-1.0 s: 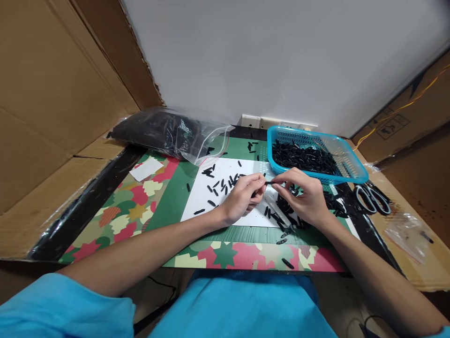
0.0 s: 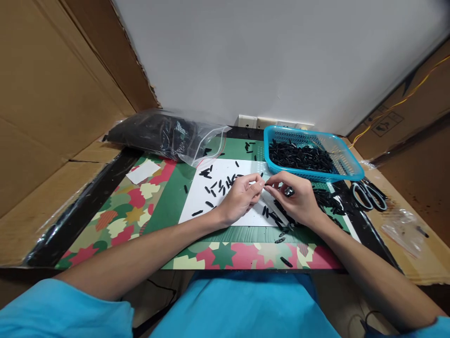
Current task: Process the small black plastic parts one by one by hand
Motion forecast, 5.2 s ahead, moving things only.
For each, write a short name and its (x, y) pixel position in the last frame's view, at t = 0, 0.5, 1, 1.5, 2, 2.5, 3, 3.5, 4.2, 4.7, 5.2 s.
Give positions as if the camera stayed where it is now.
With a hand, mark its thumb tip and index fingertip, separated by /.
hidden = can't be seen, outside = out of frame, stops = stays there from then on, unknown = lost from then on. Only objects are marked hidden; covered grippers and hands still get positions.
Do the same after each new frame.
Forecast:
white craft knife: (273, 208) (273, 208) (273, 208) (273, 208) (273, 208) (273, 208) (273, 208) (273, 208) (264, 198) (304, 171) (287, 171)
small black plastic part: hidden hidden hidden hidden hidden hidden (266, 183) (265, 182) (261, 176) (260, 176) hidden
left hand: (272, 181)/(258, 191) (265, 177)/(256, 190) (265, 177)/(254, 192) (262, 176)/(258, 190) (256, 168)/(261, 188) (265, 171)/(264, 188) (266, 176)/(260, 191) (266, 175)/(256, 190) (264, 171)/(255, 185) (264, 170)/(254, 186) (270, 181)/(266, 192)
right hand: (268, 187)/(267, 188) (270, 184)/(269, 182) (271, 183)/(269, 185) (273, 183)/(271, 184) (297, 160)/(297, 156) (259, 193)/(254, 194) (274, 184)/(270, 185) (272, 185)/(267, 186) (262, 197)/(271, 201) (301, 160)/(300, 169) (283, 175)/(280, 185)

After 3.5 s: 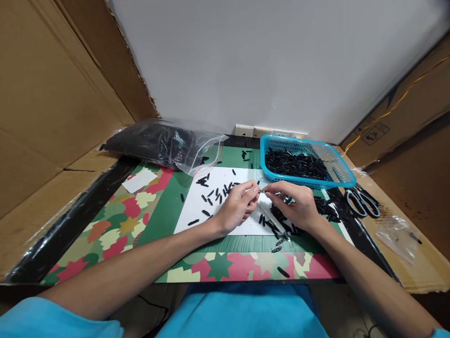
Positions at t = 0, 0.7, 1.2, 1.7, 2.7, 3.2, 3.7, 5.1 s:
white craft knife: (269, 216) (261, 206) (299, 180) (283, 180) (261, 208) (274, 199) (279, 193) (262, 205)
left hand: (263, 184)/(254, 199) (261, 180)/(252, 194) (261, 179)/(251, 194) (267, 190)/(263, 201) (261, 180)/(259, 195) (263, 185)/(256, 201) (260, 182)/(247, 201) (256, 182)/(245, 200)
right hand: (269, 193)/(264, 194) (259, 205)/(268, 210) (296, 170)/(296, 178) (280, 184)/(277, 193) (262, 209)/(252, 206) (271, 198)/(264, 198) (274, 192)/(272, 195) (261, 207)/(266, 213)

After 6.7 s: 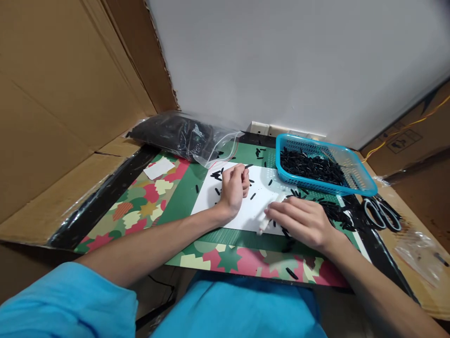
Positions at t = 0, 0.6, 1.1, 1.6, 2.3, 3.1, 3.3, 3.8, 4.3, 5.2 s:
white craft knife: (271, 213) (268, 213) (271, 212) (277, 223) stops
small black plastic part: (248, 166) (252, 167) (261, 174) (266, 178) (274, 189) (277, 188) hidden hidden hidden hidden
left hand: (248, 166)/(243, 178) (250, 166)/(245, 179) (260, 171)/(252, 186) (268, 173)/(255, 190) (276, 181)/(260, 200) (273, 179)/(269, 195) (269, 175)/(273, 191) (272, 177)/(286, 189) (276, 180)/(280, 195) (278, 182)/(270, 191)
right hand: (277, 217)/(267, 214) (270, 217)/(264, 218) (275, 211)/(265, 214) (268, 203)/(262, 203) (278, 194)/(274, 193) (287, 192)/(281, 191) (304, 177)/(301, 177) (270, 205)/(264, 205) (270, 203)/(266, 205) (284, 192)/(281, 194)

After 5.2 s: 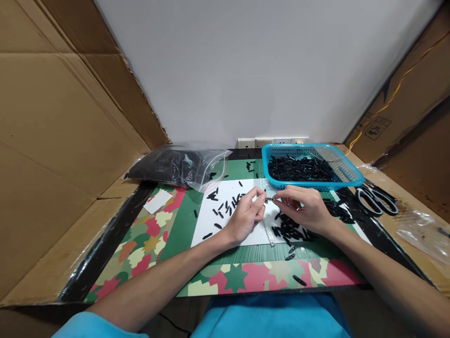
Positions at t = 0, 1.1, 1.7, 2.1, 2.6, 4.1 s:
small black plastic part: hidden hidden (261, 215) (260, 217) (269, 198) (300, 168)
left hand: (267, 193)/(263, 203) (256, 187)/(272, 195) (263, 190)/(274, 202) (264, 189)/(273, 202) (268, 195)/(266, 207) (266, 192)/(267, 209)
right hand: (276, 200)/(274, 203) (262, 218)/(263, 219) (265, 217)/(265, 223) (268, 214)/(264, 218) (276, 200)/(273, 202) (301, 172)/(298, 170)

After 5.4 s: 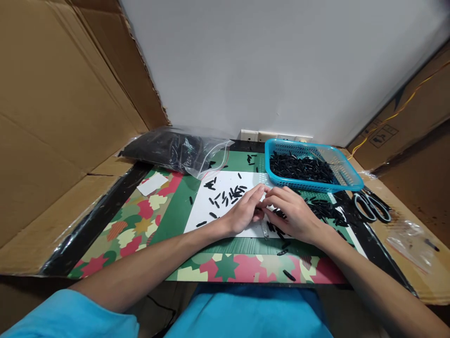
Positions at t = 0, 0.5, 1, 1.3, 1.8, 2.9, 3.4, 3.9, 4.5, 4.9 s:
left hand: (268, 185)/(271, 199) (268, 188)/(264, 202) (269, 189)/(262, 200) (271, 192)/(264, 196) (264, 185)/(266, 196) (272, 186)/(266, 201) (269, 186)/(263, 198) (269, 188)/(260, 198) (267, 186)/(263, 199) (258, 179)/(270, 195)
right hand: (265, 207)/(262, 210) (272, 192)/(273, 197) (271, 193)/(273, 197) (272, 192)/(273, 195) (283, 187)/(281, 190) (269, 203)/(263, 202) (275, 190)/(273, 195) (271, 191)/(272, 201) (273, 192)/(273, 196) (297, 172)/(297, 167)

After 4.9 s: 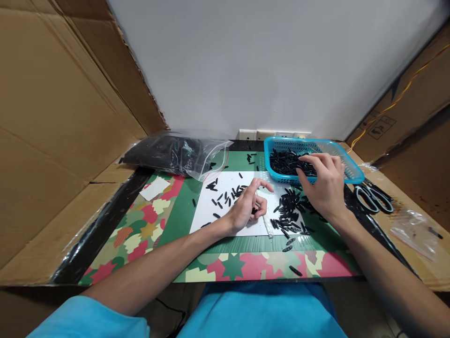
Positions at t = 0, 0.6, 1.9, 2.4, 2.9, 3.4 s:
left hand: (259, 177)/(272, 192) (265, 181)/(276, 199) (270, 184)/(266, 198) (270, 184)/(265, 196) (269, 183)/(264, 197) (270, 183)/(264, 193)
right hand: (298, 168)/(297, 163) (260, 209)/(258, 212) (277, 188)/(277, 193) stops

